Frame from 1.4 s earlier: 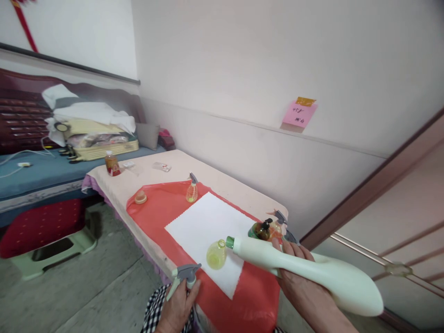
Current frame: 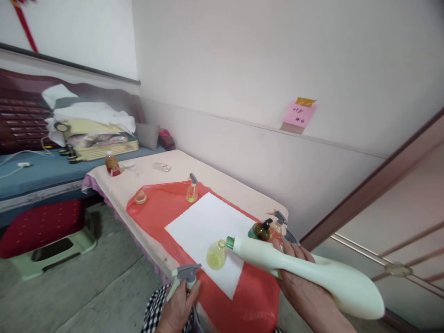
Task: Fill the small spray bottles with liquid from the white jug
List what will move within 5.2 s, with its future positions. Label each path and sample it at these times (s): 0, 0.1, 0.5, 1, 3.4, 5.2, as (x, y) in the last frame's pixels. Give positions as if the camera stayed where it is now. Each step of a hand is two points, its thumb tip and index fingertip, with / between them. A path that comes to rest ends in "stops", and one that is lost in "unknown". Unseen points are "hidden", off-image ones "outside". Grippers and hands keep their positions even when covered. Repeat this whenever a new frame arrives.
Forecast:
white detergent jug: (302, 269) (303, 271) (280, 270) (273, 278) (239, 222) (239, 222)
small yellow bottle: (216, 255) (216, 255) (216, 255) (216, 255) (226, 270) outside
gray trigger spray head: (186, 273) (186, 273) (186, 274) (180, 270) (163, 260) (197, 268)
left hand: (187, 288)/(196, 282) (187, 289)/(197, 282) (185, 290)/(199, 283) (190, 280)/(193, 280) (181, 257)/(181, 262) (218, 276)/(218, 278)
right hand: (284, 263)/(275, 240) (284, 266)/(276, 242) (270, 276)/(278, 269) (260, 288)/(269, 275) (222, 275)/(230, 258) (256, 310)/(225, 300)

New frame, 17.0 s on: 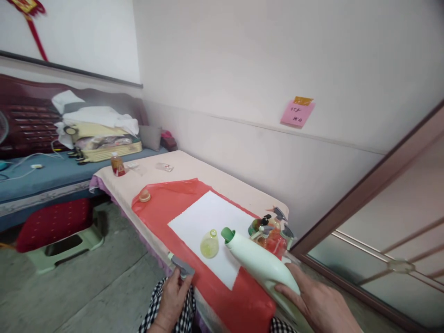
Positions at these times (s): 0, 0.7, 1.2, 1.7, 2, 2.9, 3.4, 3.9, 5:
white detergent jug: (265, 269) (263, 262) (259, 258) (258, 252) (258, 251) stops
right hand: (278, 280)/(280, 271) (263, 266)/(258, 243) (259, 261)/(253, 239) (258, 256)/(251, 235) (257, 254)/(249, 233) stops

